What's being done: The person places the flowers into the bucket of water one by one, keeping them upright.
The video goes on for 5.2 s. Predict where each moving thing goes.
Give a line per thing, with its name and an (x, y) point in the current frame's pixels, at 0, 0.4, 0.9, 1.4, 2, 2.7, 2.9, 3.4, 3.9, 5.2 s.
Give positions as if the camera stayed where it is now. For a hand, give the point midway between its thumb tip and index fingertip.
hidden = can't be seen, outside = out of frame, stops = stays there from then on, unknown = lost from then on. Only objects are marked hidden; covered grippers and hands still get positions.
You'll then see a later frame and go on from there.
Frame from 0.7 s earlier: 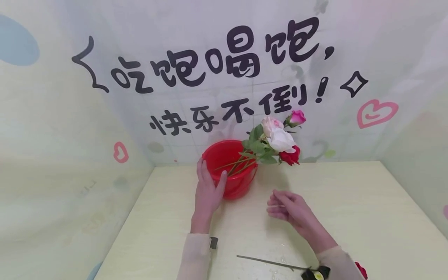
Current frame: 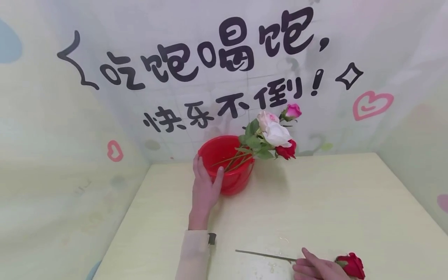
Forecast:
red rose with long stem: (301, 261) (302, 259) (305, 248) (305, 248) (311, 235) (310, 190) (307, 174) (305, 126) (271, 121) (253, 140)
right hand: (291, 258) (296, 258) (298, 252) (300, 245) (306, 230) (305, 186) (305, 167) (297, 125) (262, 119) (242, 140)

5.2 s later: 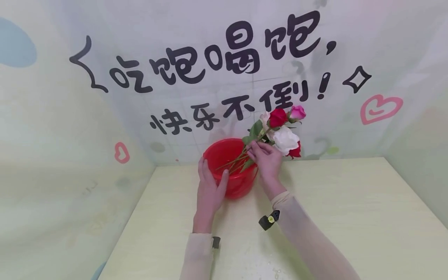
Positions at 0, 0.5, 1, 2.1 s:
red rose with long stem: (258, 142) (253, 146) (254, 149) (253, 156)
right hand: (247, 142) (242, 148) (247, 153) (249, 159)

